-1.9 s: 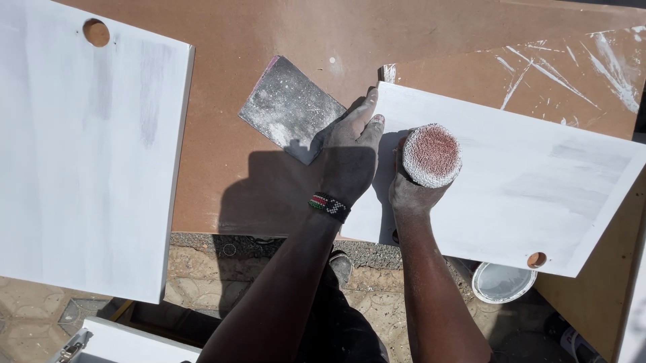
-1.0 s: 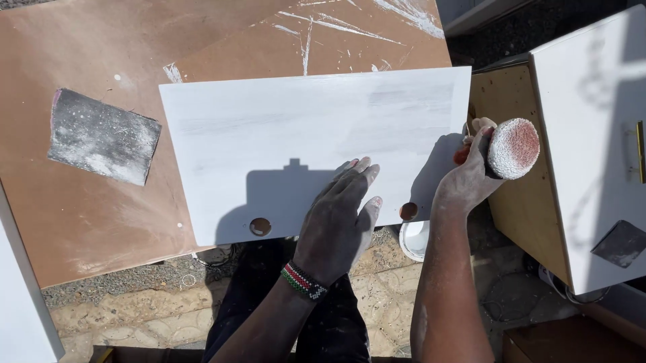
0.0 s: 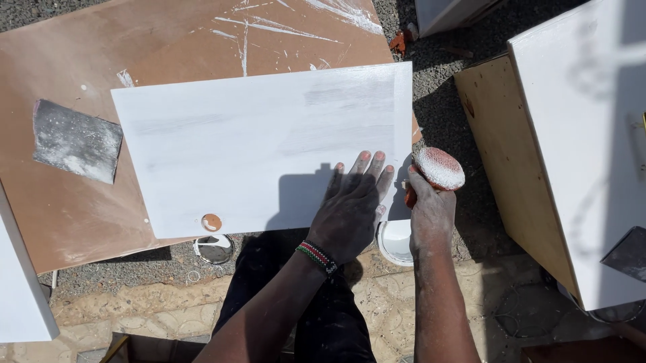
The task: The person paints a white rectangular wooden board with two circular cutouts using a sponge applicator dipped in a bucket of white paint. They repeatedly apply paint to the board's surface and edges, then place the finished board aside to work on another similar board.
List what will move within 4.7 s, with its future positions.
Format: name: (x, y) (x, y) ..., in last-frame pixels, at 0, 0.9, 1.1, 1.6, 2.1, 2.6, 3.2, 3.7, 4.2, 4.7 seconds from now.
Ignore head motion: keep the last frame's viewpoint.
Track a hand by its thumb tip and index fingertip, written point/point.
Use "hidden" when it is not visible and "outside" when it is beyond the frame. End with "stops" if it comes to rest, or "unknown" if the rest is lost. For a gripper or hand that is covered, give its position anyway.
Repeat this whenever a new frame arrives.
round orange sponge applicator: (437, 169) (466, 241) (452, 250) (404, 236) (404, 215) (393, 230) (401, 233) (405, 238) (402, 237) (392, 236)
white board with two circular cutouts: (271, 149) (314, 128) stops
left hand: (380, 209)/(392, 166) (387, 261)/(370, 263) (384, 227)/(386, 225) (383, 241)/(382, 247) (369, 237)/(369, 242) (338, 234)/(338, 238) (337, 231)/(339, 233) (340, 227)/(343, 227) (337, 223)/(342, 220) (360, 226)/(365, 221)
right hand: (410, 165)/(411, 167) (450, 254)/(459, 239) (457, 264)/(454, 262) (404, 234)/(408, 232) (405, 219)/(409, 214) (401, 233)/(398, 229) (406, 228)/(400, 228) (417, 244)/(416, 242) (405, 237)/(407, 234) (397, 236)/(401, 233)

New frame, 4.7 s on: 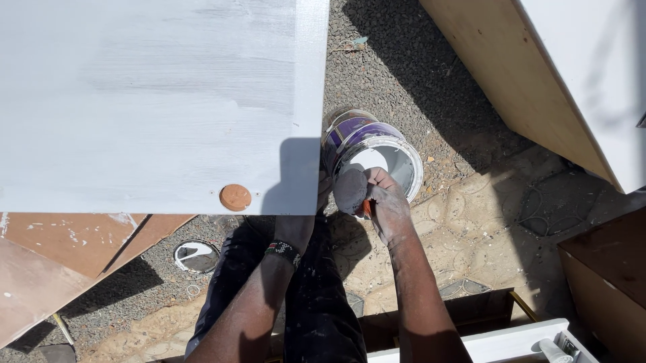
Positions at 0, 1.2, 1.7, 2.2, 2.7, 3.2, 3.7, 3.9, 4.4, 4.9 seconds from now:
round orange sponge applicator: (352, 191) (360, 195) (353, 44) (345, 180) outside (340, 219) outside outside (348, 220) outside
left hand: (310, 192)/(320, 182) (281, 147)/(266, 192) (258, 3)/(235, 55) (264, 1)/(242, 48) (269, 2)/(241, 47) (261, 1)/(237, 47) (272, 8)/(235, 40) (270, 3)/(233, 36) outside/(235, 35) outside/(232, 26)
right hand: (358, 188)/(364, 183) (385, 196)/(373, 171) (358, 32)/(358, 20) (351, 185)/(341, 180) outside (351, 221)/(347, 214) outside outside (354, 222)/(350, 216) outside

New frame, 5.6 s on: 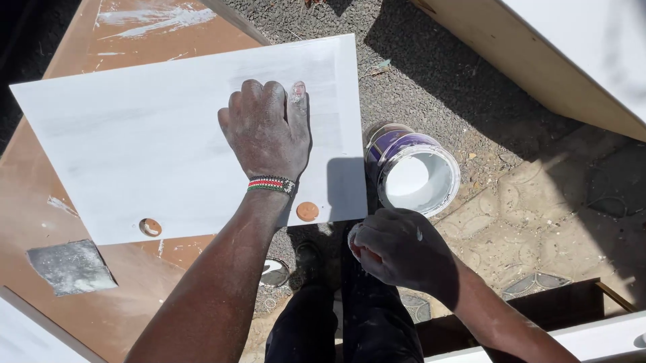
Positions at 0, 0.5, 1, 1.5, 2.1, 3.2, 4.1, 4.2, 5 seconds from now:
round orange sponge applicator: (357, 242) (405, 65) (365, 128) (354, 122) (381, 205) (374, 192) (363, 135) (359, 153) (373, 263)
left hand: (299, 84)/(285, 109) (303, 84)/(289, 112) (310, 83)/(295, 113) (314, 85)/(298, 117) (307, 86)/(291, 113) (316, 110)/(298, 136) (319, 111)/(304, 136) stops
right hand: (355, 243)/(362, 245) (413, 58)/(401, 44) (359, 88)/(345, 92) (353, 96)/(339, 100) (378, 181)/(371, 194) (379, 178)/(378, 167) (372, 128)/(342, 107) (366, 143)/(339, 128) (386, 246)/(365, 242)

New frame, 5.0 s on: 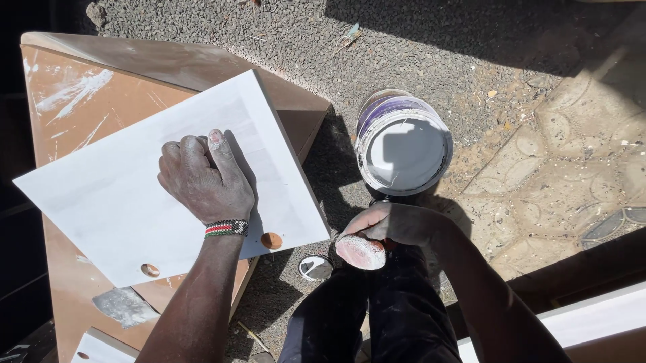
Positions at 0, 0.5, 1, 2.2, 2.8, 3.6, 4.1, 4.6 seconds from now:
round orange sponge applicator: (361, 251) (393, 143) (386, 152) (388, 179) (279, 80) (344, 230) (260, 68) (290, 72)
left hand: (208, 132)/(213, 160) (392, 249)/(384, 262) (353, 195)/(352, 185) (370, 221)/(375, 219) (209, 143)/(217, 175) (208, 148)/(218, 177) (205, 138)/(218, 164) (208, 139)/(218, 166)
right hand: (372, 231)/(350, 230) (397, 145)/(400, 143) (385, 145)/(386, 151) (404, 180)/(392, 164) (282, 74)/(284, 68) (356, 237)/(348, 233) (278, 70)/(271, 67) (298, 70)/(279, 58)

